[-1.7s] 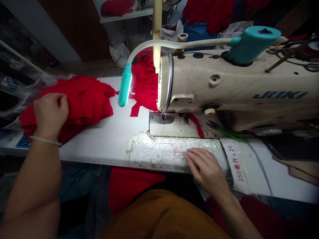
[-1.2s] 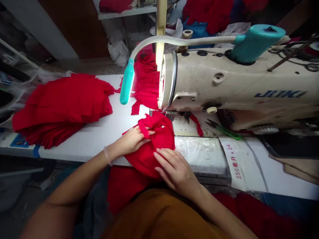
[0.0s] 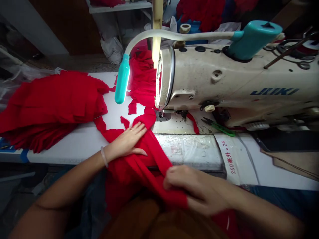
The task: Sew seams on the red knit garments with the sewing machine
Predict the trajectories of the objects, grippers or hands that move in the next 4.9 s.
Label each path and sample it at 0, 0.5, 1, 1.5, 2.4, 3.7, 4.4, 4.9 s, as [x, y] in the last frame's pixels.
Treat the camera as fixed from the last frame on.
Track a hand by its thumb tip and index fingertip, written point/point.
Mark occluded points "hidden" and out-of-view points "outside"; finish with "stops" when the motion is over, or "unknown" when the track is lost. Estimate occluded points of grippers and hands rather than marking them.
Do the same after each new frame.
red knit garment: [145, 156] [163, 143] [163, 143] [161, 143] [163, 142] [166, 140] [165, 143] [162, 130]
small red fabric panel: hidden hidden hidden [137, 187] [140, 192] [134, 131] [126, 133] [123, 122]
left hand: [146, 154]/[147, 130] [152, 141]/[152, 129] [143, 149]/[149, 126] [138, 139]/[142, 127] [150, 182]/[147, 183] [163, 118]/[161, 112] [155, 143]/[163, 142] [155, 123]/[159, 121]
right hand: [175, 194]/[168, 185] [174, 143]/[173, 137] [177, 156]/[177, 156] [181, 167]/[175, 165] [163, 187]/[161, 187] [168, 142]/[164, 142] [171, 143]/[168, 128] unknown

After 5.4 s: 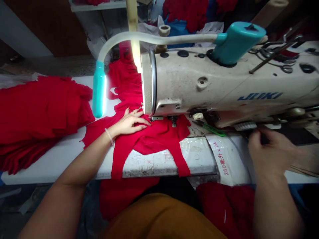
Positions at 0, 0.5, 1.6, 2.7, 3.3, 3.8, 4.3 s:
red knit garment: [154, 137] [154, 138] [152, 145] [149, 146] [149, 152] [150, 158] [150, 154]
small red fabric panel: [110, 131] [109, 131] [126, 162] [132, 173] [135, 172] [135, 176] [133, 165]
right hand: [257, 132]/[253, 127] [179, 144]/[175, 134] [158, 133]/[151, 130] [154, 186]/[151, 186] [153, 196]/[150, 193] [158, 208]/[159, 201] [165, 160]/[157, 155]

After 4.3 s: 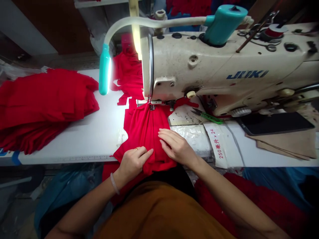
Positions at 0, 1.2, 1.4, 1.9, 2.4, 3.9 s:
red knit garment: [150, 136] [153, 124] [153, 123] [153, 127] [154, 128] [153, 125]
left hand: [145, 153]/[153, 150] [145, 129]/[151, 127] [145, 124]/[151, 121] [148, 128]/[151, 122] [148, 126]/[148, 126] [145, 120]/[151, 118]
right hand: [163, 142]/[156, 137] [177, 122]/[169, 123] [179, 125]/[175, 128] [151, 155]/[154, 145] [148, 177]/[143, 152] [146, 150]/[148, 133]

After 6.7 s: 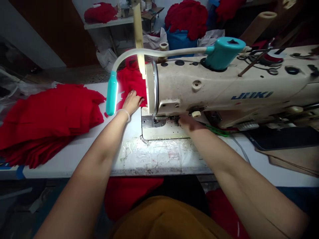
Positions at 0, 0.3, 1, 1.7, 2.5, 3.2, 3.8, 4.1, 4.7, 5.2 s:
red knit garment: hidden hidden [136, 143] [130, 147] [160, 152] [159, 147] [157, 146] [154, 148] stops

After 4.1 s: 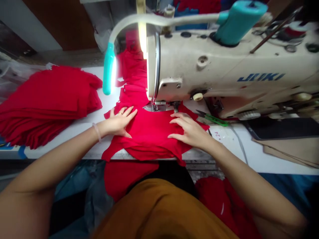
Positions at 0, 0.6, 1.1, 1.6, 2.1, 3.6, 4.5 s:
small red fabric panel: [127, 176] [132, 178] [127, 173] [133, 172] [110, 161] [119, 128] [122, 130]
left hand: [131, 137]/[136, 110] [125, 169]/[128, 161] [145, 175]/[149, 164] [146, 173]/[152, 173] [118, 130]/[120, 131] [144, 108]/[144, 109] [151, 109]/[151, 110]
right hand: [169, 140]/[171, 131] [142, 169]/[144, 162] [153, 173]/[154, 175] [163, 175]/[160, 177] [142, 173]/[131, 167] [144, 128]/[145, 131] [157, 132]/[157, 135]

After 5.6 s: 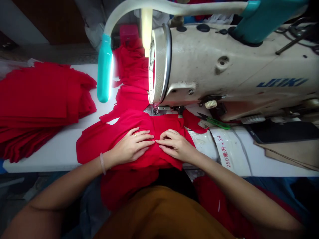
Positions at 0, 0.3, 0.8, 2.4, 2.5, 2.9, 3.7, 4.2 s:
red knit garment: [157, 137] [158, 138] [157, 138] hidden hidden [156, 128] [156, 134] [157, 135]
small red fabric panel: [115, 139] [115, 140] [115, 140] hidden hidden [109, 119] [125, 144] [131, 150]
right hand: [160, 145]/[155, 144] [161, 147]/[155, 144] [160, 146]/[156, 143] [269, 124]/[263, 121] [263, 125]/[260, 125] [233, 130]/[228, 126] [159, 124]/[158, 112] [164, 125]/[157, 118]

